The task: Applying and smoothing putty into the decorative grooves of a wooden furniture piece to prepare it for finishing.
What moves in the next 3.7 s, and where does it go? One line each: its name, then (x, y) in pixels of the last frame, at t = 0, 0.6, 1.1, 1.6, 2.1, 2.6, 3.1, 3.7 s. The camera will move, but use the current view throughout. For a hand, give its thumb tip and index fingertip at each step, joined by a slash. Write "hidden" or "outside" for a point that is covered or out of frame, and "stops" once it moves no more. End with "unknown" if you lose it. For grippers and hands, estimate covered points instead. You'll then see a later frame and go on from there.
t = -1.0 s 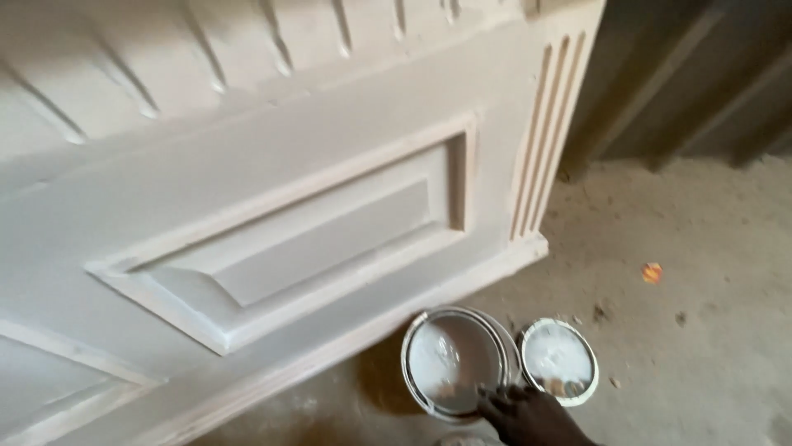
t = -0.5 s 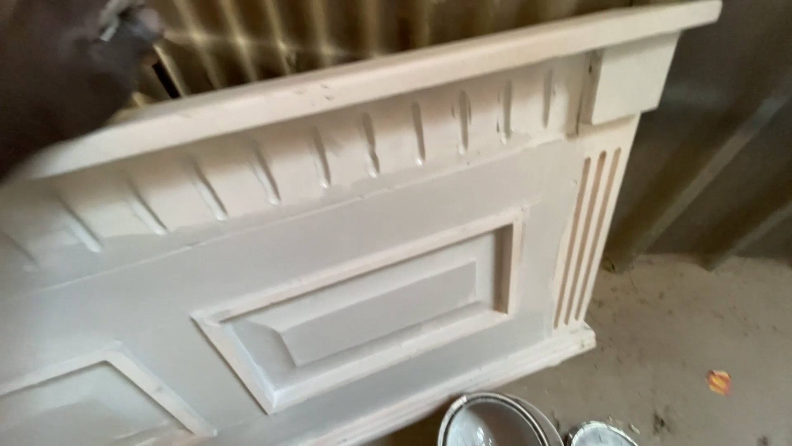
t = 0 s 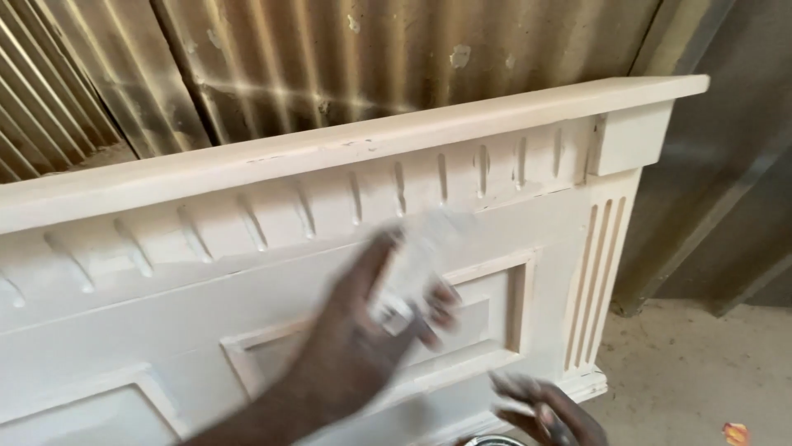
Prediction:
small white putty scraper: (418, 263) (599, 188) (400, 183) (565, 166) (278, 279) (335, 205) (378, 192) (306, 379)
left hand: (432, 307)/(437, 248) (297, 103)/(292, 71) (271, 121)/(264, 141) (264, 122)/(251, 141) (259, 126)/(253, 146) (244, 123)/(243, 161) (234, 129)/(226, 141) (266, 136)/(239, 137)
right hand: (541, 413)/(515, 382) (599, 197)/(586, 210) (408, 197)/(412, 173) (571, 179)/(562, 155) (304, 288)/(288, 283) (346, 223)/(356, 201) (385, 206)/(384, 194) (344, 377)/(309, 368)

